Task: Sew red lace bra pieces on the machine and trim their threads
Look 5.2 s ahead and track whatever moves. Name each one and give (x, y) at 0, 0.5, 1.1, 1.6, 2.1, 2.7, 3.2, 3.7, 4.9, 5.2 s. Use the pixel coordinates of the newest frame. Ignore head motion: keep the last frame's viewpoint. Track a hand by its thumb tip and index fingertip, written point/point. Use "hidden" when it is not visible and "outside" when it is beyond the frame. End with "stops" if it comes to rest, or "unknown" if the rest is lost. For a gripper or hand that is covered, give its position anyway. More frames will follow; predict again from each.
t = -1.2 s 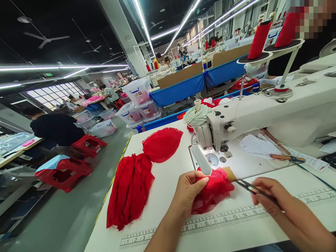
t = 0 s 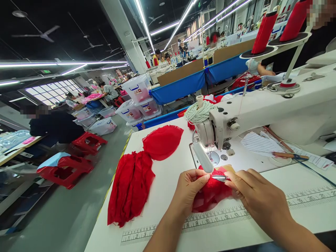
red sheer lace bra piece: (211, 192) (215, 190) (218, 189) (216, 189) (214, 194) (214, 194) (215, 189) (215, 187) (217, 192) (218, 193)
red-handled thread snips: (227, 181) (236, 190) (264, 191) (246, 188) (239, 184) (234, 182) (247, 185) (244, 177) (236, 180) (236, 181)
left hand: (213, 174)/(208, 181) (224, 185)/(223, 184) (216, 176)/(213, 176) (222, 182)/(218, 180) (216, 177)/(210, 184) (216, 178)/(212, 183) (216, 180)/(215, 178) (217, 179)/(214, 179) (217, 181)/(220, 185) (218, 182)/(220, 186)
right hand: (232, 182)/(226, 171) (226, 188)/(221, 176) (245, 182)/(241, 183) (228, 181)/(230, 194) (238, 189)/(230, 179) (235, 186)/(227, 176) (228, 185)/(233, 185) (226, 176)/(237, 185) (220, 179)/(219, 185) (221, 175)/(227, 187)

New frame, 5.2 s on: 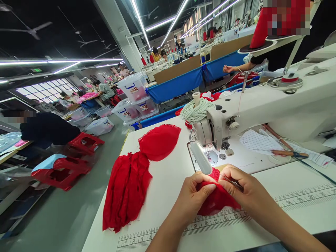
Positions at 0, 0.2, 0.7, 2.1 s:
red-handled thread snips: (236, 184) (236, 184) (231, 184) (275, 172)
left hand: (216, 184)/(219, 188) (216, 184)/(218, 187) (219, 185)/(217, 190) (213, 179)/(210, 180)
right hand: (220, 177)/(226, 190) (223, 180)/(225, 186) (227, 185)/(225, 192) (236, 185)/(231, 179)

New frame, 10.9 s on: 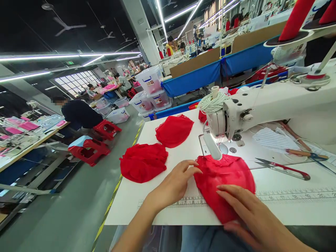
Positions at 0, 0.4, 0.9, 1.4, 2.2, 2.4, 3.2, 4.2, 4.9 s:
red sheer lace bra piece: (225, 183) (216, 205) (229, 194) (232, 195) (233, 196) (233, 196) (229, 197) (229, 197) (232, 200)
red-handled thread snips: (282, 169) (282, 169) (282, 169) (282, 169) (282, 167) (286, 170) (240, 178) (237, 174) (279, 173)
left hand: (185, 181)/(206, 174) (200, 175)/(200, 183) (215, 164)/(209, 167) (223, 167)/(220, 169) (223, 163)/(218, 168) (223, 164)/(218, 167) (224, 166)/(216, 169) (228, 169)/(223, 172) (230, 222)/(233, 224)
right hand: (228, 213)/(217, 192) (230, 187)/(226, 202) (234, 160)/(225, 163) (240, 162)/(234, 159) (275, 171)/(271, 164) (288, 172)/(285, 170) (239, 182)/(230, 171) (239, 181)/(228, 171) (280, 176)/(274, 169)

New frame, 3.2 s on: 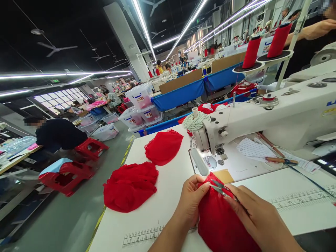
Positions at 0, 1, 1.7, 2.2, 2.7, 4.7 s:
red sheer lace bra piece: (220, 218) (220, 218) (222, 222) (212, 187) (203, 182) (218, 219)
red-handled thread snips: (229, 194) (226, 190) (264, 184) (271, 186) stops
left hand: (212, 183)/(206, 187) (216, 186)/(213, 190) (221, 250)/(226, 251) (197, 175)/(201, 175) (193, 173)/(195, 168) (218, 199)/(216, 183)
right hand: (229, 199)/(220, 187) (228, 197)/(218, 187) (265, 187)/(259, 179) (223, 195)/(216, 186) (213, 181)/(208, 168) (238, 204)/(233, 198)

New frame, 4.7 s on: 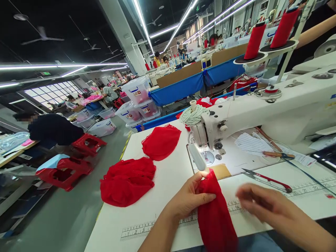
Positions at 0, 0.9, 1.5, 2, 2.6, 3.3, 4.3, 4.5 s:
red sheer lace bra piece: (215, 213) (219, 217) (218, 215) (212, 214) (227, 189) (229, 189) stops
red-handled thread snips: (267, 181) (267, 181) (267, 181) (266, 181) (238, 181) (218, 189) (219, 187) (219, 186)
left hand: (215, 194)/(213, 179) (209, 183)/(205, 182) (213, 183)/(212, 186) (205, 178)/(208, 185) (201, 173)/(200, 179) (203, 173)/(202, 179) (204, 173)/(201, 181) (206, 175)/(202, 182)
right hand: (234, 199)/(230, 193) (217, 184)/(216, 182) (220, 179)/(217, 172) (268, 183)/(264, 178) (238, 188)/(233, 181) (214, 189)/(220, 210) stops

